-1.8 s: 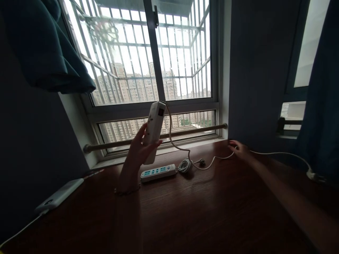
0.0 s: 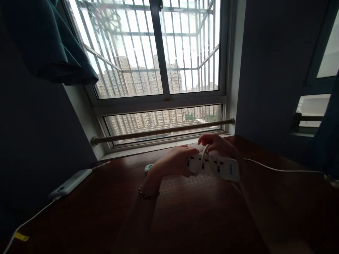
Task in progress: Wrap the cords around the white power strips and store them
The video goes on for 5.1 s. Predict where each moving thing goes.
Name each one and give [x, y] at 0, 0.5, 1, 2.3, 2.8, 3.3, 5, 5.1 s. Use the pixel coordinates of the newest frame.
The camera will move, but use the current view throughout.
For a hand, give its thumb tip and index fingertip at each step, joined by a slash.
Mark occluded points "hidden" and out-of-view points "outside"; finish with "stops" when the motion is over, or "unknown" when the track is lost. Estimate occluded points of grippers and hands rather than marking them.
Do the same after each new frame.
large white power strip with cord: [211, 166] [168, 127] [188, 143] [167, 128] [194, 146] [200, 140] [213, 151] [188, 123]
left hand: [194, 173]/[200, 159] [171, 135]/[167, 137] unknown
right hand: [201, 151]/[200, 148] [193, 158]/[197, 156] [200, 135]/[204, 136] [200, 152]/[203, 152] [204, 137]/[209, 137] [197, 140]/[196, 148] unknown

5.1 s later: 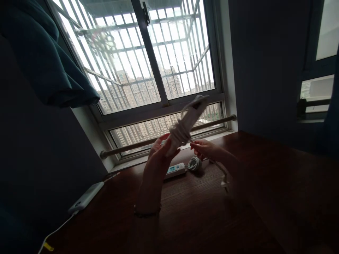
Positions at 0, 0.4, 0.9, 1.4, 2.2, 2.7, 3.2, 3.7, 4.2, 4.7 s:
large white power strip with cord: [184, 128] [145, 139] [180, 135] [209, 162] [173, 130] [183, 136] [180, 135] [179, 134] [181, 135] [187, 130]
left hand: [168, 140]/[171, 135] [139, 143]/[151, 141] [175, 142]/[173, 143] [197, 167]/[197, 162] [163, 138]/[171, 135] [172, 141]/[180, 138] [172, 141]/[178, 137] [170, 139]/[177, 138] [170, 138]/[177, 139] [179, 139]/[186, 139]
right hand: [190, 146]/[192, 150] [195, 152]/[191, 145] [206, 137]/[205, 129] [209, 142]/[208, 139] [200, 142]/[191, 140] [201, 133]/[201, 136] [202, 132]/[197, 134] [182, 154]/[187, 155] [182, 156]/[188, 155] [188, 144]/[194, 148]

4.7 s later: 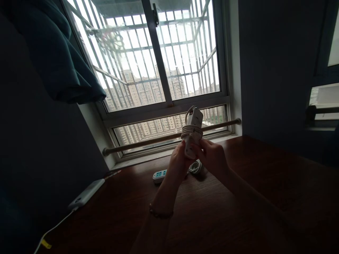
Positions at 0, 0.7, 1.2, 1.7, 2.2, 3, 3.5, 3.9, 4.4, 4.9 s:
large white power strip with cord: [193, 132] [192, 137] [194, 150] [190, 147] [272, 160] [295, 159] [293, 160] [293, 161] [294, 162] [290, 170]
left hand: [185, 141]/[191, 142] [185, 143]/[191, 144] [193, 150]/[199, 149] [201, 156]/[206, 154] [210, 229]/[214, 209] [204, 237]/[214, 226] [207, 239]/[215, 228] [206, 240]/[215, 228] [208, 243]/[216, 228] [210, 249]/[216, 230]
right hand: [193, 146]/[199, 151] [193, 150]/[201, 132] [194, 144]/[204, 128] [202, 156]/[202, 160] [284, 166]/[289, 167] [310, 164]/[319, 166] [310, 169]/[315, 169] [312, 171]/[319, 172] [313, 171]/[320, 171] [285, 167]/[289, 152]

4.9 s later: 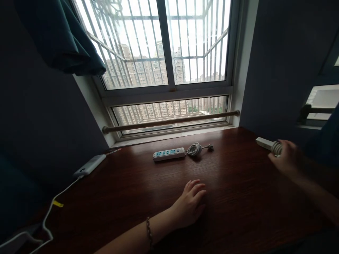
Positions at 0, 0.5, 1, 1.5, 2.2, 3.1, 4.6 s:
left hand: [202, 207]/[209, 194] [186, 184]/[184, 165] [210, 204]/[218, 196] [204, 196]/[210, 196] [200, 191]/[207, 193] stops
right hand: [272, 152]/[278, 141] [188, 199]/[183, 174] [196, 210]/[185, 192] [190, 215]/[180, 196] [189, 211]/[180, 191] stops

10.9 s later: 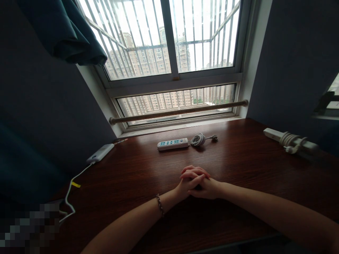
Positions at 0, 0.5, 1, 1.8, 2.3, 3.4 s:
left hand: [203, 177]/[209, 179] [203, 176]/[209, 179] [188, 162]/[186, 151] [201, 155]/[198, 149] [196, 145]/[193, 143] [196, 145]/[195, 143]
right hand: [190, 195]/[182, 177] [190, 195]/[181, 177] [198, 141]/[199, 130] [214, 138]/[217, 134] [207, 136]/[211, 133] [196, 143]/[200, 137]

